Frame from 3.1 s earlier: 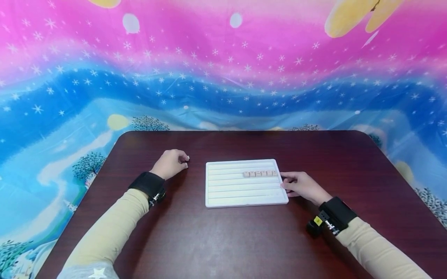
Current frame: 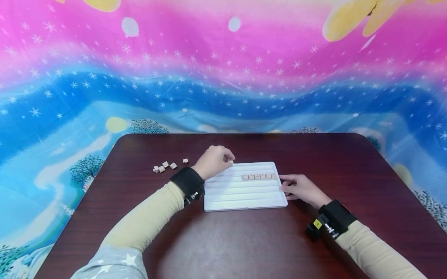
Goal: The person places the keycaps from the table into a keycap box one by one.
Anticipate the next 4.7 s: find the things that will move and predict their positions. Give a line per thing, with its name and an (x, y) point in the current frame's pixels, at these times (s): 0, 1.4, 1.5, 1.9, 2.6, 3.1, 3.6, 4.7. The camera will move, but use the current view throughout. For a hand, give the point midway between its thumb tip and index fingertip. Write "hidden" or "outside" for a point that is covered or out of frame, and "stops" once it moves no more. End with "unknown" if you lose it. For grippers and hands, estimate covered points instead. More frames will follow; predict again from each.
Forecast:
small beige keycap: (231, 161) (240, 176) stops
left hand: (235, 162) (244, 177) (244, 177) (245, 177) (245, 178) (242, 167) (211, 149) (177, 165)

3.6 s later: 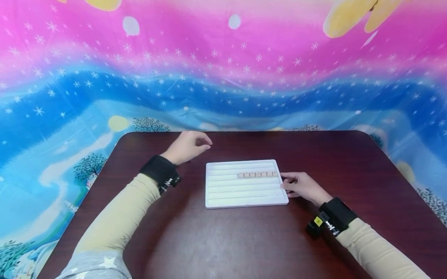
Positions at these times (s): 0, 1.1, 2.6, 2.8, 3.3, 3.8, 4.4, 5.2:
small beige keycap: hidden (176, 164) (190, 155) (197, 155) (214, 155) (231, 163) (235, 174) (235, 175)
left hand: (212, 147) (178, 163) (193, 157) (200, 156) (217, 157) (235, 165) (238, 175) (238, 177)

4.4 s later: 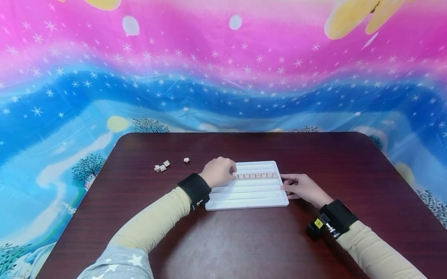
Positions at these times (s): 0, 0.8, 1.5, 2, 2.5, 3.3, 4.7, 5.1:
left hand: (238, 176) (238, 178) (239, 177) (232, 162) (201, 147) (192, 160) (189, 162) (196, 157)

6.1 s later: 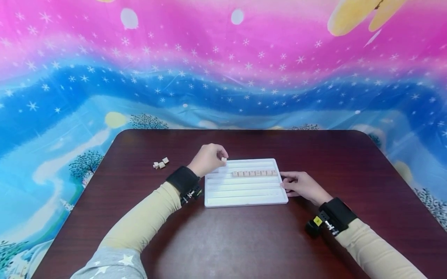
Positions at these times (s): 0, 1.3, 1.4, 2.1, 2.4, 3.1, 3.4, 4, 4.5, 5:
small beige keycap: (224, 160) (230, 173) stops
left hand: (228, 162) (232, 177) (232, 177) (232, 177) (231, 177) (231, 174) (230, 160) (190, 145) (163, 160) (161, 167)

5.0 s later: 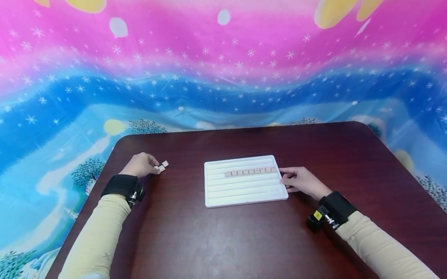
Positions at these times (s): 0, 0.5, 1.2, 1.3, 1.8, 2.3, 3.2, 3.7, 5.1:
small beige keycap: (156, 168) (154, 166) (157, 162) (158, 162) (173, 161) (191, 159) (219, 163) (221, 171) (223, 174)
left hand: (160, 170) (158, 168) (160, 164) (162, 164) (176, 162) (195, 161) (222, 165) (224, 173) (225, 178)

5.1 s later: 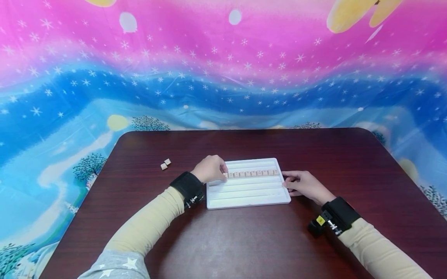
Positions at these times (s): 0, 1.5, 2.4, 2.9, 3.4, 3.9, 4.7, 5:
small beige keycap: (163, 166) (163, 166) (164, 165) (163, 163) (164, 160) (179, 159) (208, 161) (216, 168)
left hand: (228, 179) (188, 144) (169, 164) (166, 164) (168, 162) (183, 160) (213, 162) (220, 171)

